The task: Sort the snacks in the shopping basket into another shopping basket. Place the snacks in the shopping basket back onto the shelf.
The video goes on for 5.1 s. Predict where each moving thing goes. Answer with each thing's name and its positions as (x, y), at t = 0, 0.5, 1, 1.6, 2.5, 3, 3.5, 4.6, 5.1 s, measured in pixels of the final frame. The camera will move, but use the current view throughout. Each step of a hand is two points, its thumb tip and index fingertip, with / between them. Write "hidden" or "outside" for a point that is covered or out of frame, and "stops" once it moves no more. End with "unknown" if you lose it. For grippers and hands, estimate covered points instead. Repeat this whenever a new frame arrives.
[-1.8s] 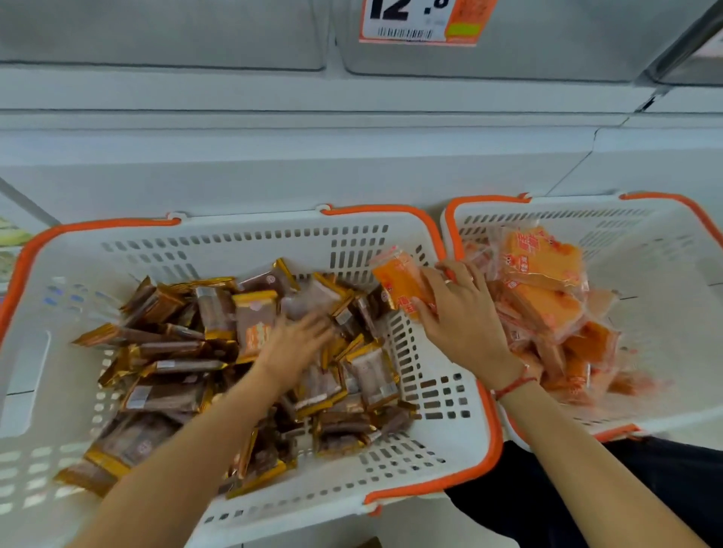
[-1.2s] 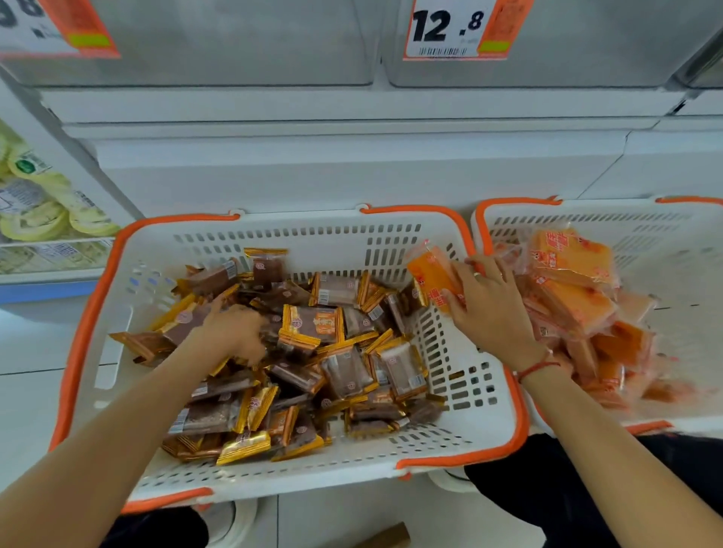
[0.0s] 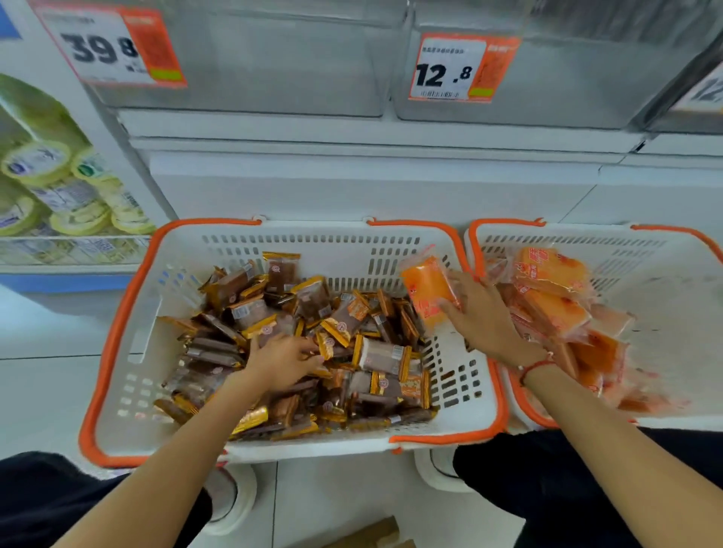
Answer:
orange cake packet in clear wrapper: (428, 287) (502, 251) (559, 276) hidden hidden hidden hidden hidden hidden
stack of brown and gold snack packets: hidden hidden hidden hidden (248, 284) (247, 258) (236, 272) (208, 281) (252, 254)
left hand: (326, 353)/(319, 346) (387, 298)/(383, 283) (217, 313)/(219, 277) (136, 270)/(147, 284) (238, 288)/(242, 294) (240, 274)/(242, 255) (220, 239)/(239, 245) (206, 275)/(212, 266) (244, 246)/(268, 242)
right hand: (436, 300)/(442, 276) (517, 253)/(518, 217) (483, 255)/(478, 255) (263, 354)/(280, 309) (312, 384)/(309, 354) (328, 254)/(322, 252) (302, 226)/(316, 221) (296, 245)/(295, 253) (272, 256)/(289, 236)

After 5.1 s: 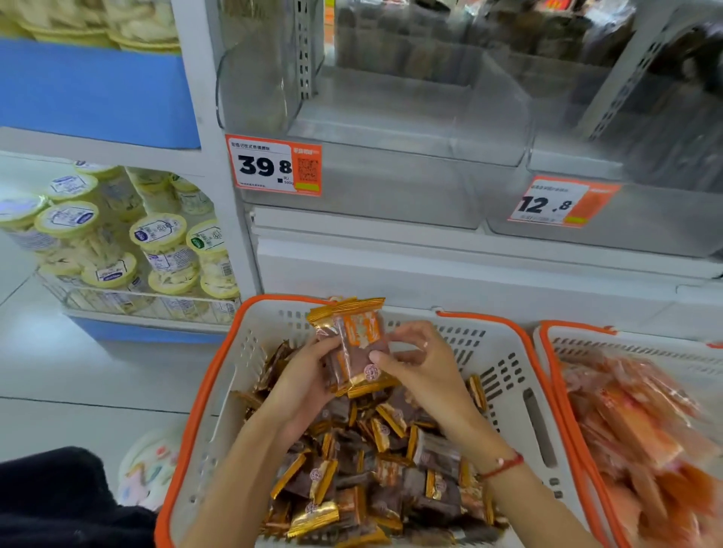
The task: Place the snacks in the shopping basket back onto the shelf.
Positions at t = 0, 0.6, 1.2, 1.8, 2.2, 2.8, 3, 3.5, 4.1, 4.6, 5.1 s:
stack of brown and gold snack packets: (352, 346) (381, 380) (342, 159) (353, 71) (299, 91) (300, 102) stops
left hand: (340, 335)/(360, 332) (365, 343)/(393, 358) (323, 118)/(318, 77) (222, 76)/(172, 5) (225, 88)/(176, 10) (227, 84)/(175, 10) (229, 84)/(174, 10) (228, 86)/(176, 13) (309, 172)/(304, 158) (303, 412)/(309, 373) (318, 390)/(312, 369)
right hand: (371, 350)/(385, 330) (377, 355)/(399, 308) (341, 160)/(337, 145) (344, 66)/(343, 74) (290, 95)/(300, 92) (307, 101)/(310, 99) (306, 110)/(315, 94) (311, 103)/(329, 89) (376, 247)/(361, 243) (406, 422)/(391, 392) (374, 408)/(386, 401)

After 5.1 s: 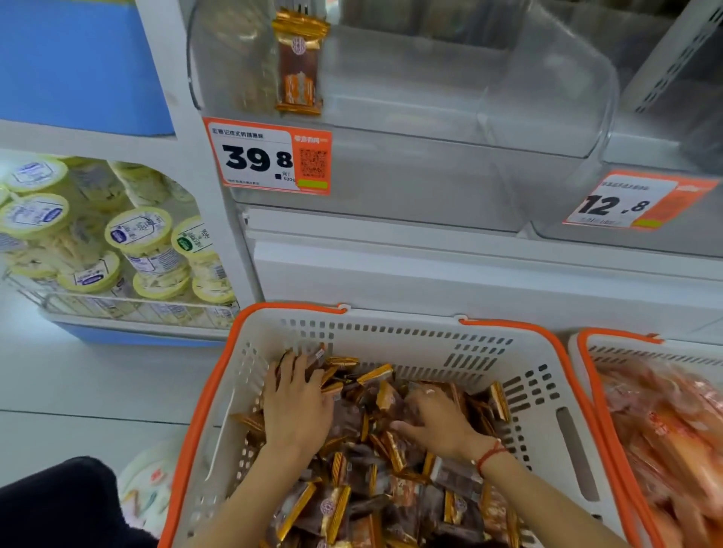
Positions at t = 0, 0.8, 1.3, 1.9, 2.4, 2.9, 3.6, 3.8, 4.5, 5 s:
white basket of orange cake packets: (661, 435) (661, 435) outside outside outside outside stops
stack of brown and gold snack packets: hidden hidden hidden hidden hidden hidden (392, 373) (390, 362) (357, 331) (395, 334)
left hand: (327, 405)/(320, 382) (378, 366)/(387, 375) (402, 386)/(403, 366) (520, 373)/(573, 357) (515, 383)/(546, 354) (325, 394)/(333, 365) (372, 347)/(378, 360) (357, 343)/(366, 344) (347, 317)/(371, 318) (373, 318)/(400, 329)
right hand: (389, 425)/(402, 415) (456, 371)/(450, 366) (592, 398)/(607, 380) (642, 404)/(641, 380) (665, 397)/(677, 372) (410, 419)/(408, 404) (399, 382)/(393, 378) (416, 362)/(403, 354) (437, 321)/(427, 316) (412, 333)/(397, 321)

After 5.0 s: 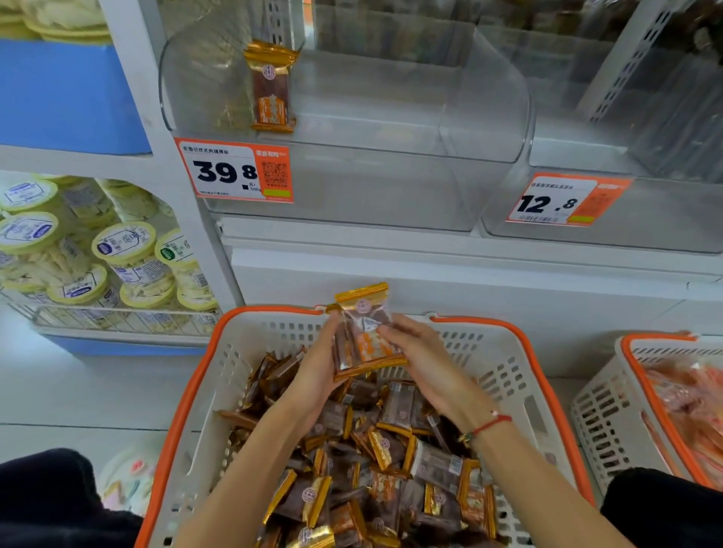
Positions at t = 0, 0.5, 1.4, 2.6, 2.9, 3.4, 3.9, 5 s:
stack of brown and gold snack packets: (364, 330) (317, 356) (333, 338) (327, 197) (326, 64) (267, 111) (266, 106) (259, 116)
left hand: (342, 315)/(370, 326) (314, 348)/(323, 349) (328, 331)/(330, 326) (326, 176)/(328, 147) (152, 17)/outside (185, 60)/outside (190, 65)/outside (182, 84)/outside
right hand: (378, 328)/(365, 318) (399, 472)/(385, 426) (370, 340)/(388, 329) (315, 225)/(319, 184) (302, 58)/(303, 70) (262, 125)/(265, 101) (261, 114)/(278, 107) (272, 136)/(253, 99)

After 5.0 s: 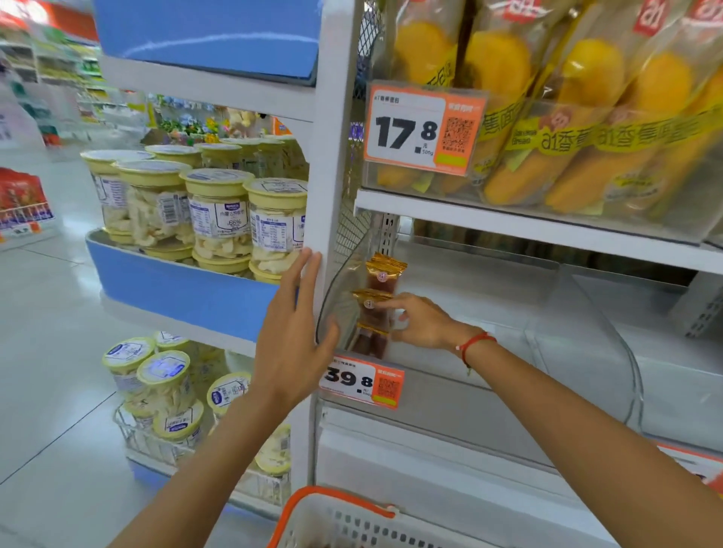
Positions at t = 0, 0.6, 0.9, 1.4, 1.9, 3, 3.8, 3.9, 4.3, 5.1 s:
stack of brown and gold snack packets: (372, 316) (375, 304) stops
left hand: (335, 315)/(315, 253) (335, 301)/(310, 255) (334, 299)/(309, 254) (334, 301)/(311, 253) (334, 302)/(313, 253) (364, 330)/(360, 304) outside outside outside outside
right hand: (380, 335)/(370, 302) (383, 285)/(403, 275) (369, 363)/(368, 335) (380, 310)/(398, 285) (379, 313)/(395, 283) (421, 324)/(413, 313) outside outside outside outside

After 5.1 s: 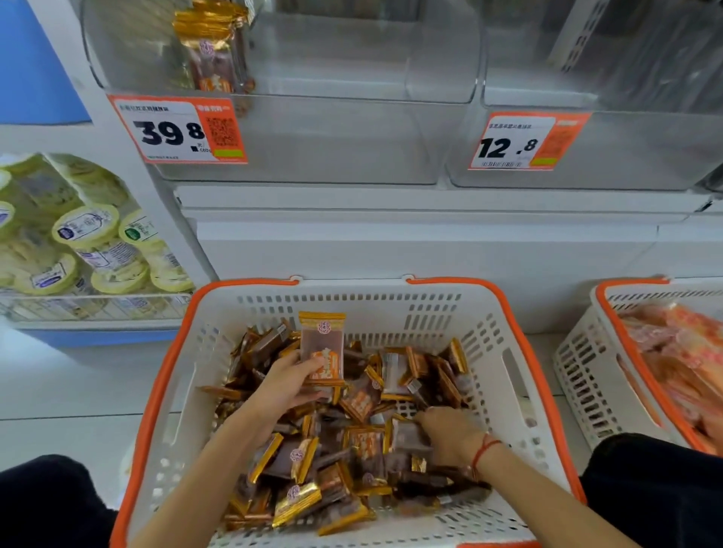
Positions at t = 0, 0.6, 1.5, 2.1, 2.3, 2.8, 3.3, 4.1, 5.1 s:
stack of brown and gold snack packets: (322, 349) (286, 335) (318, 327) (296, 349) (310, 348) (287, 325) (323, 316) (203, 15) (206, 83)
left hand: (322, 355)/(325, 351) (288, 345)/(287, 338) (312, 333)/(319, 328) (280, 343)/(302, 351) (293, 344)/(306, 350) (275, 328)/(291, 329) (304, 292)/(324, 306) outside (144, 63)/outside
right hand: (422, 449)/(416, 413) (370, 386)/(378, 379) (377, 351)/(371, 334) (357, 410)/(365, 409) (354, 437)/(364, 434) (401, 351)/(393, 329) (330, 326)/(344, 310) (209, 24)/outside (219, 90)/(223, 84)

